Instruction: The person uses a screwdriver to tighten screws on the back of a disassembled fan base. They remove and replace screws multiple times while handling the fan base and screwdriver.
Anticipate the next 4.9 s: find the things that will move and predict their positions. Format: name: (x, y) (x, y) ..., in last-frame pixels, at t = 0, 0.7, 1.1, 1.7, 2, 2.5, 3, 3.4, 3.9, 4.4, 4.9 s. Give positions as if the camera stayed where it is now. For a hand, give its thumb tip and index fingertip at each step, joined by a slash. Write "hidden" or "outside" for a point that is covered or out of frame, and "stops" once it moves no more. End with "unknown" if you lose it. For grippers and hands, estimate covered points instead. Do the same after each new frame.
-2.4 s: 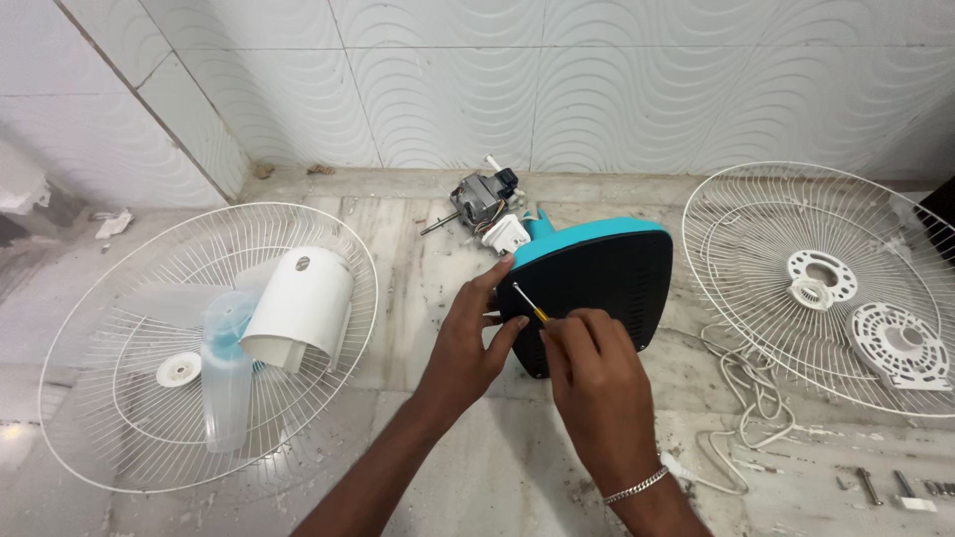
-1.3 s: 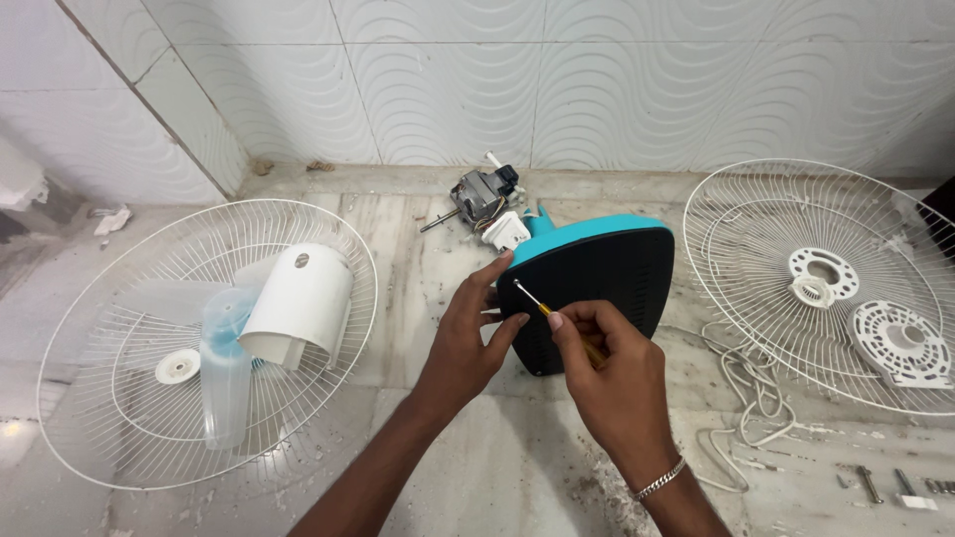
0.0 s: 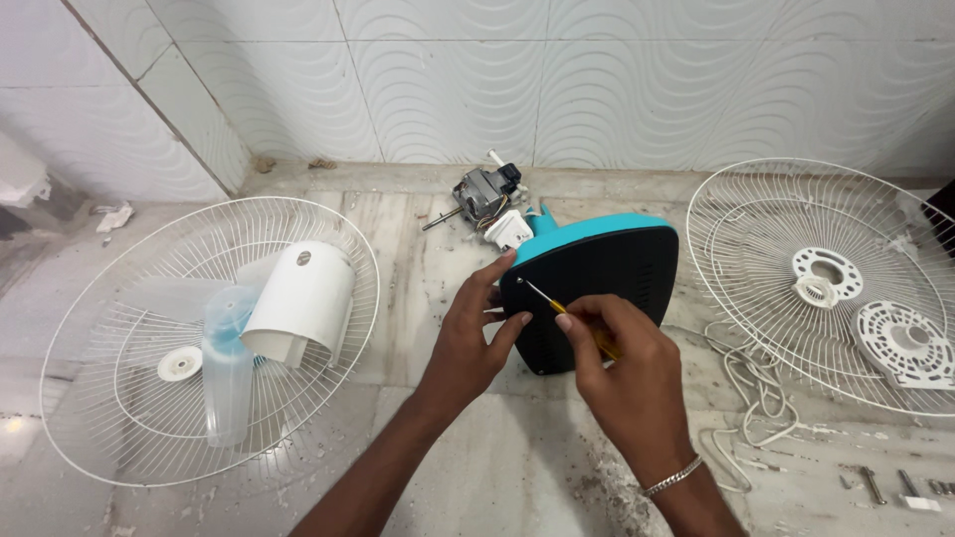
yellow-handled screwdriver: (567, 316) (555, 317) (550, 316) (566, 319) (578, 313) (560, 319) (558, 320) (558, 321) (564, 317) (600, 319) (624, 408)
right hand: (566, 319)/(575, 310) (557, 318)/(559, 317) (548, 324)/(559, 320) (556, 326)/(571, 313) (574, 310)/(585, 314) (560, 321)/(560, 323) (560, 320)/(557, 327) (553, 323)/(560, 323) (563, 332)/(570, 320) (591, 325)/(606, 322) (623, 419)/(633, 416)

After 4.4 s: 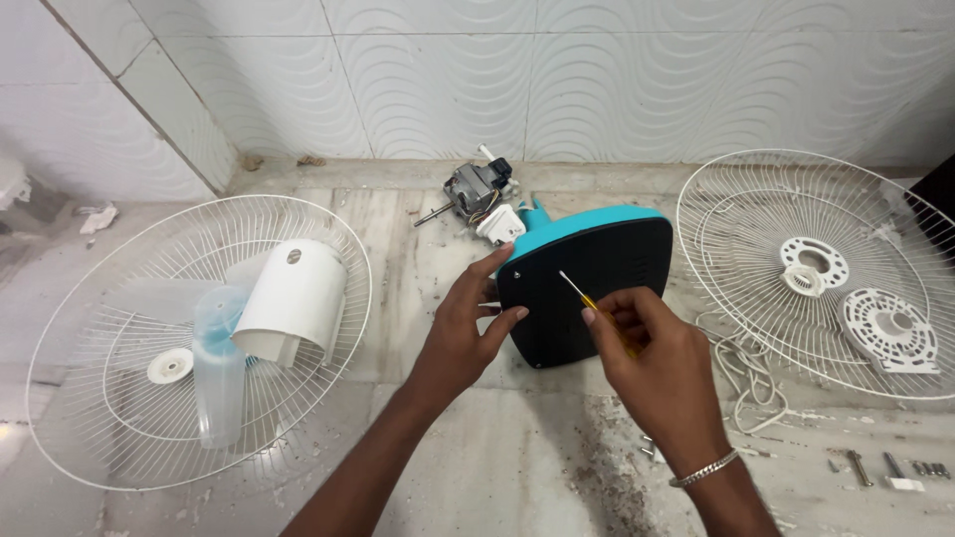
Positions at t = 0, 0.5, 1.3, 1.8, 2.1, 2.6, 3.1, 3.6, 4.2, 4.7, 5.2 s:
teal and black fan base with motor: (583, 272) (580, 272) (579, 271) (588, 270) (598, 269) (609, 269) (610, 270) (593, 265) (570, 267) stops
yellow-handled screwdriver: (595, 310) (620, 398) (628, 418) stops
small silver screw: (516, 274) (516, 274) (516, 274) (516, 274) (516, 274) (554, 288) (557, 286) (562, 284) (580, 284) (580, 287) (589, 292)
left hand: (525, 312)/(511, 246) (521, 304)/(508, 237) (519, 307)/(508, 239) (526, 309)/(515, 243) (539, 317)/(534, 251) (543, 326)/(548, 259) (538, 329)/(549, 261) (533, 317)/(523, 250) (510, 300)/(491, 234) (518, 302)/(499, 232) (520, 305)/(503, 231)
right hand: (586, 317)/(601, 313) (618, 410)/(629, 406) (629, 339)/(640, 321) (590, 311)/(594, 290) (549, 303)/(561, 285) (554, 294)/(559, 291) (552, 306)/(559, 291) (559, 301)/(569, 289) (578, 295)/(584, 287) (586, 297)/(576, 291) (602, 301)/(592, 290)

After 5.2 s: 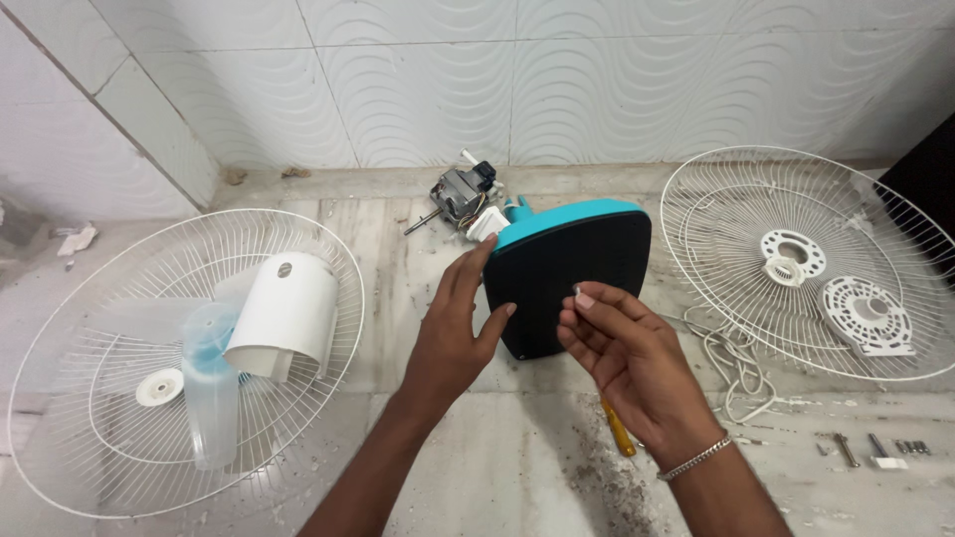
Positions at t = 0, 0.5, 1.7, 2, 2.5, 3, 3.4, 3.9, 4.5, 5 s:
teal and black fan base with motor: (564, 268) (561, 272) (579, 272) (587, 268) (592, 266) (592, 266) (590, 266) (580, 265) stops
small silver screw: (577, 291) (681, 307) (855, 434) hidden hidden hidden hidden hidden hidden hidden
left hand: (512, 308)/(492, 236) (523, 318)/(511, 235) (526, 310)/(530, 242) (531, 305)/(539, 237) (538, 304)/(546, 235) (536, 306)/(544, 235) (536, 302)/(544, 233) (529, 306)/(537, 237) (523, 308)/(527, 232) (517, 302)/(522, 237)
right hand: (590, 300)/(580, 290) (695, 315)/(686, 307) (843, 448)/(842, 440) (829, 452)/(830, 444) (819, 451)/(825, 445) (840, 447)/(849, 441) (812, 398)/(820, 398) (675, 342)/(683, 339) (623, 360)/(642, 382) (627, 363)/(641, 388)

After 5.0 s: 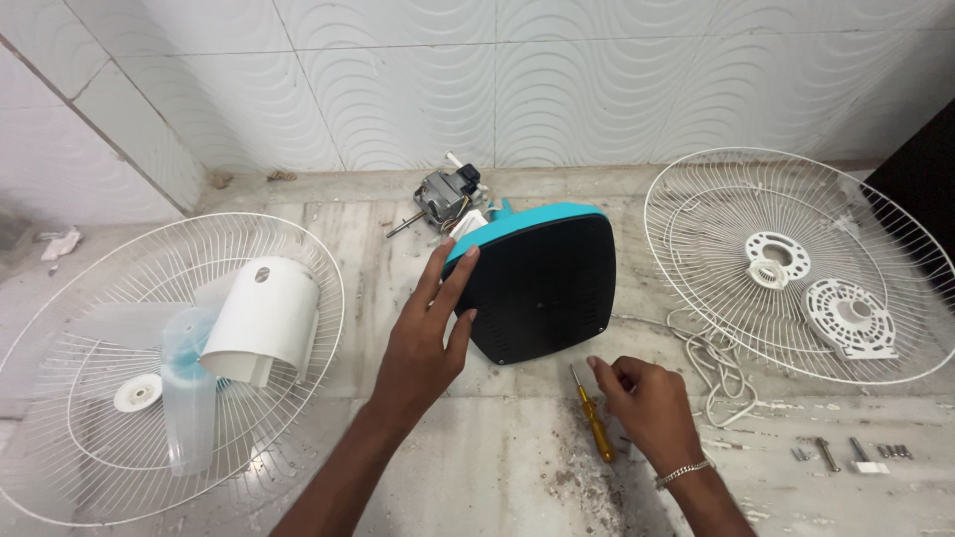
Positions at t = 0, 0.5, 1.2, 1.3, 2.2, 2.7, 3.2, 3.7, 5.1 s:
teal and black fan base with motor: (530, 274) (531, 275) (542, 271) (544, 272) (540, 307) (544, 307) (547, 302) (545, 298) (553, 292)
yellow-handled screwdriver: (592, 416) (592, 416) (581, 400) (578, 393) (646, 356) (623, 354) (628, 344) (553, 312) (511, 343)
left hand: (476, 312)/(476, 248) (473, 307)/(430, 246) (490, 333)/(474, 304) (489, 330)/(476, 301) (494, 306)/(483, 279) (500, 326)/(481, 273) (496, 327)/(476, 285) (494, 326)/(479, 280) (486, 322)/(482, 272)
right hand: (594, 371)/(608, 395) (593, 370)/(598, 364) (580, 411)/(590, 400) (584, 409)/(593, 402) (616, 343)/(631, 330) (598, 350)/(619, 315) (611, 356)/(622, 322) (543, 335)/(548, 290) (509, 359)/(510, 346)

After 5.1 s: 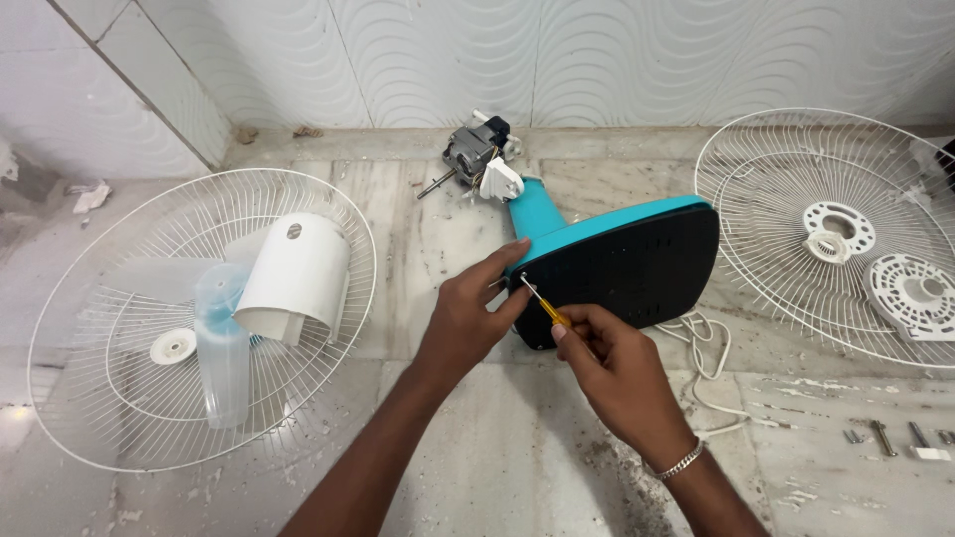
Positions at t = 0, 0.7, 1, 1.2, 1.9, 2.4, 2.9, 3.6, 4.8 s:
right hand: (555, 332)/(554, 318) (559, 335)/(562, 332) (552, 333)/(554, 330) (549, 332)/(551, 330) (550, 335)/(549, 335) (546, 334)/(554, 332) (558, 320)/(528, 344) (540, 335)/(555, 312) (571, 307)/(557, 336)

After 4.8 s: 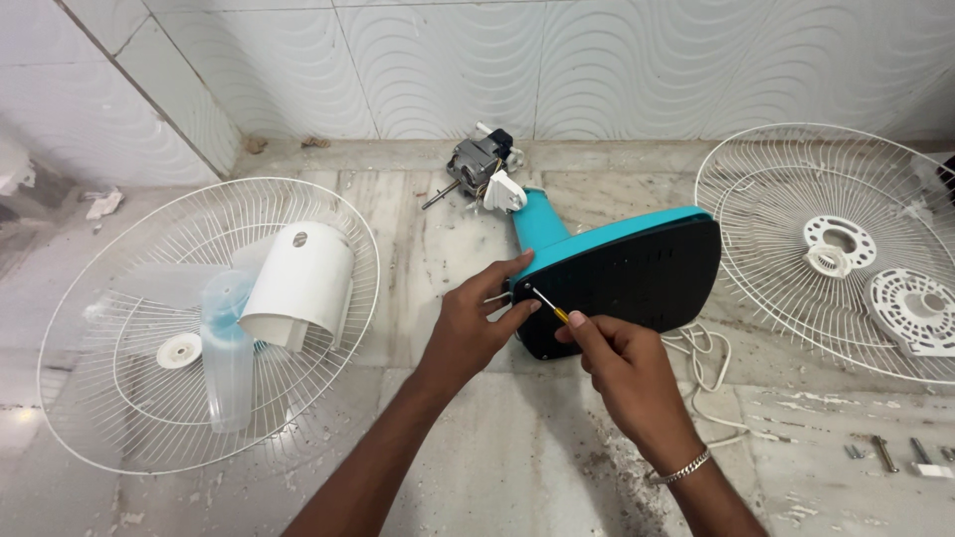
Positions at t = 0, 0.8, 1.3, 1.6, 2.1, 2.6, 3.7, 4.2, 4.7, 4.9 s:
right hand: (574, 315)/(559, 343) (556, 326)/(554, 331) (559, 332)/(570, 311) (564, 331)/(578, 313) (562, 340)/(569, 327) (562, 335)/(568, 321) (571, 334)/(574, 329) (561, 326)/(563, 327) stops

